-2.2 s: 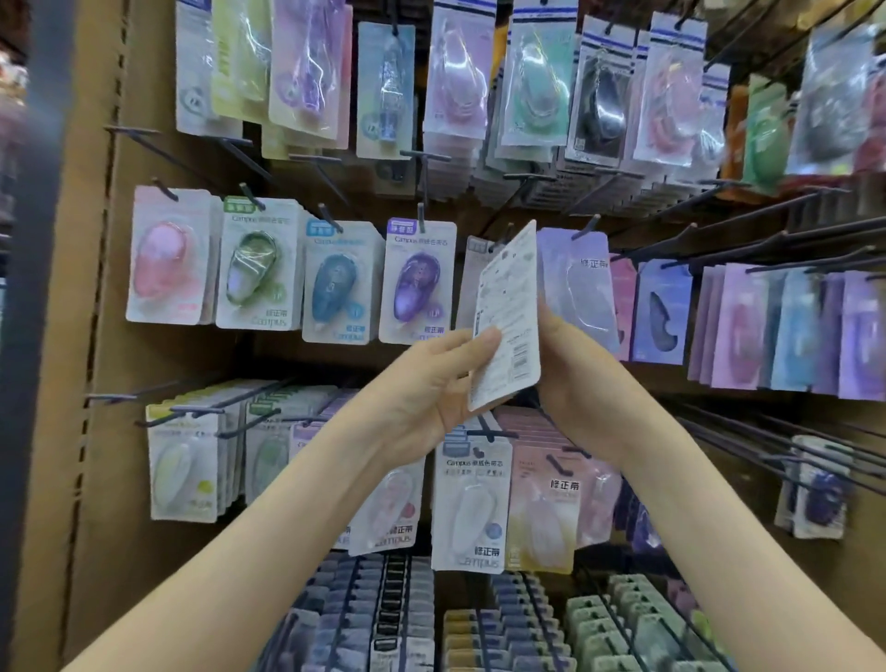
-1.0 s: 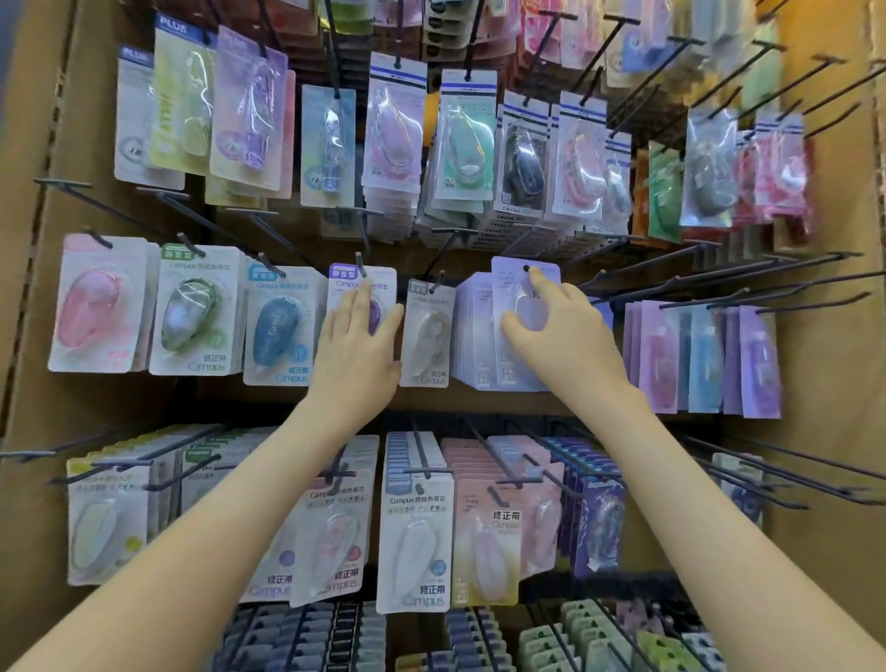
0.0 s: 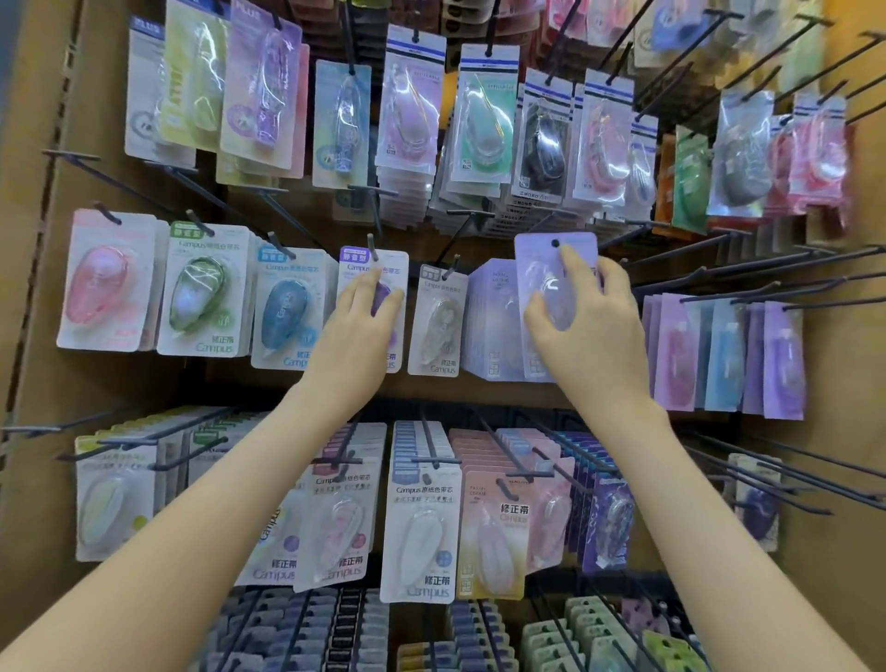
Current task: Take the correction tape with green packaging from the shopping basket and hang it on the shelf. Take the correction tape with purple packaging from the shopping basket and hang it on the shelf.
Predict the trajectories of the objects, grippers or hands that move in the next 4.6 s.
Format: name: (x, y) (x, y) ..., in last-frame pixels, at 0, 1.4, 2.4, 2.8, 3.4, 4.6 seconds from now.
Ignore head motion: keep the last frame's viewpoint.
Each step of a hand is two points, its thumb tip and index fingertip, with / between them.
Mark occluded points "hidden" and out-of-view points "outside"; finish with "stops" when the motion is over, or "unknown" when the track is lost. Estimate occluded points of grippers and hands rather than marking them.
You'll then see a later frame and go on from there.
wide lavender correction tape pack: (556, 302) (509, 318) hidden hidden hidden hidden
right hand: (539, 292)/(566, 239) (478, 332)/(532, 269) unknown

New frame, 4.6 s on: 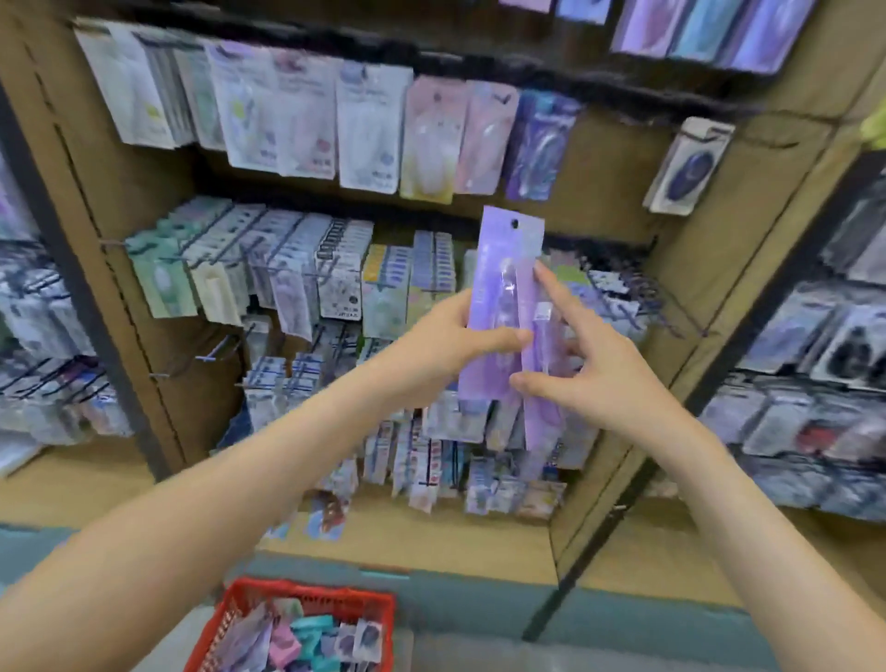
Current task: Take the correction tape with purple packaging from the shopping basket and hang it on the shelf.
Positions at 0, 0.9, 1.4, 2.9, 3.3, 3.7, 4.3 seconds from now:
slim purple correction tape pack: (501, 305) outside outside outside outside outside hidden
slim purple correction tape pack: (544, 371) outside outside outside hidden hidden hidden
left hand: (527, 340)/(534, 301) outside outside outside outside outside (381, 327)/(381, 291)
right hand: (504, 372)/(534, 256) outside outside outside outside outside (397, 305)/(399, 258)

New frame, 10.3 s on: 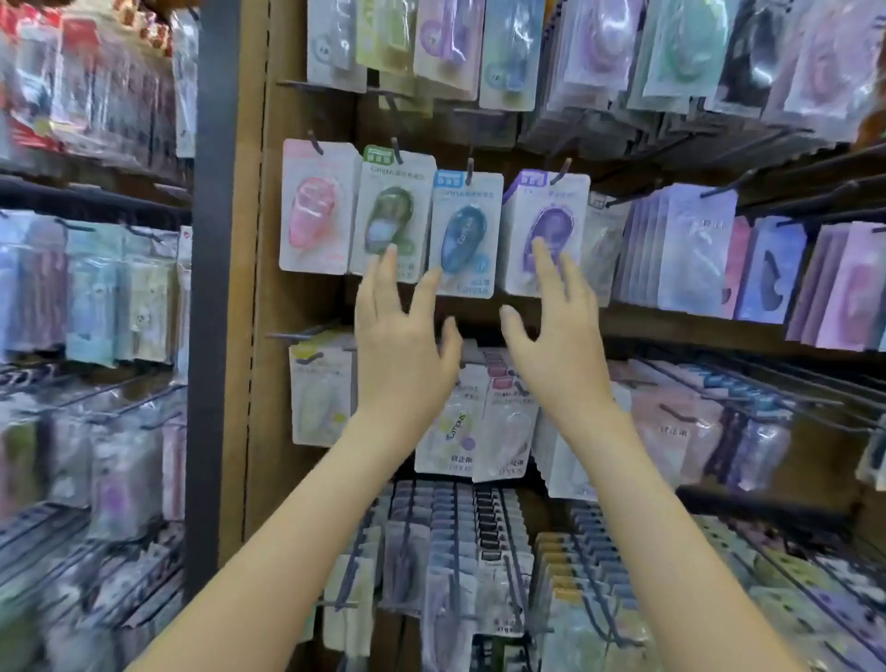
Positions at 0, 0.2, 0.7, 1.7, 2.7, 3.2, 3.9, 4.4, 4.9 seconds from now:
left hand: (445, 315)/(430, 273) (452, 525)/(438, 478) outside outside outside outside outside outside outside
right hand: (506, 304)/(540, 235) (497, 503)/(490, 440) outside outside outside outside outside outside outside

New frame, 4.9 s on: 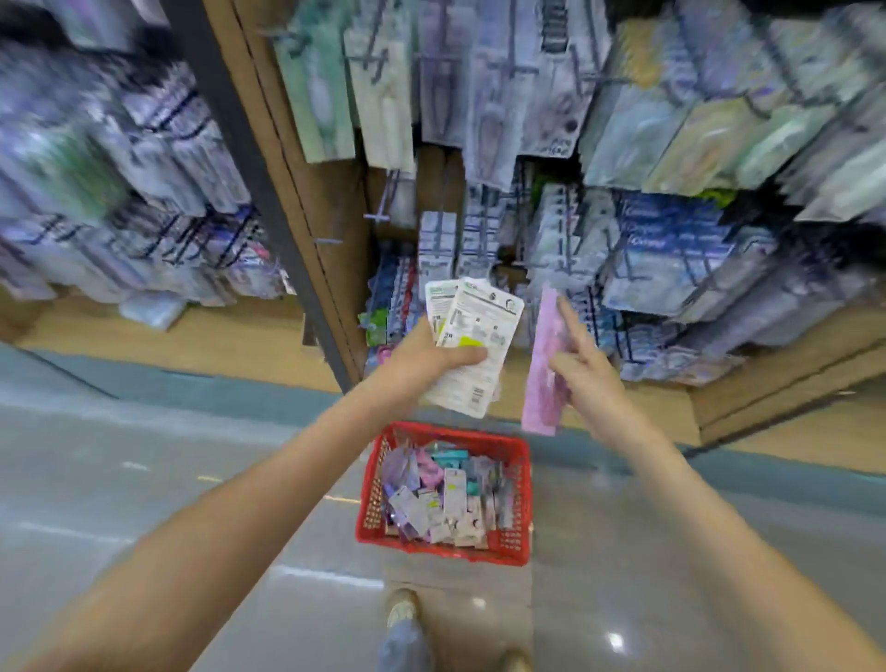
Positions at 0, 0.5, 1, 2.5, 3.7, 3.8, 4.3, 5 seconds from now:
slim pink correction tape pack: (545, 360) outside outside hidden hidden hidden hidden hidden
cream Campus correction tape pack: (475, 346) outside outside hidden hidden hidden (828, 113) (581, 307)
cream Campus correction tape pack: (440, 312) outside hidden hidden hidden hidden (803, 52) (623, 298)
left hand: (483, 357)/(476, 330) outside unknown
right hand: (549, 356)/(557, 296) outside unknown

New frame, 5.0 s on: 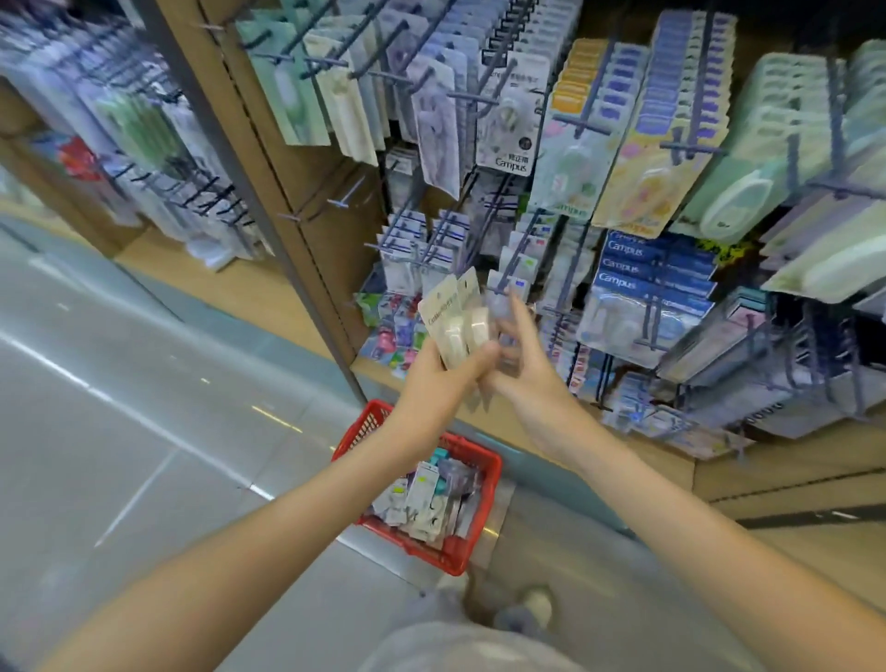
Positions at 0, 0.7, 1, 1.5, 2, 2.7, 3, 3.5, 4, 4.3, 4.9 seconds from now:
cream Campus correction tape pack: (446, 326) outside outside hidden outside outside outside outside hidden hidden outside
cream Campus correction tape pack: (475, 326) outside hidden hidden hidden outside outside hidden hidden hidden hidden
left hand: (488, 343)/(487, 328) outside unknown
right hand: (467, 354)/(501, 286) (472, 22)/outside unknown

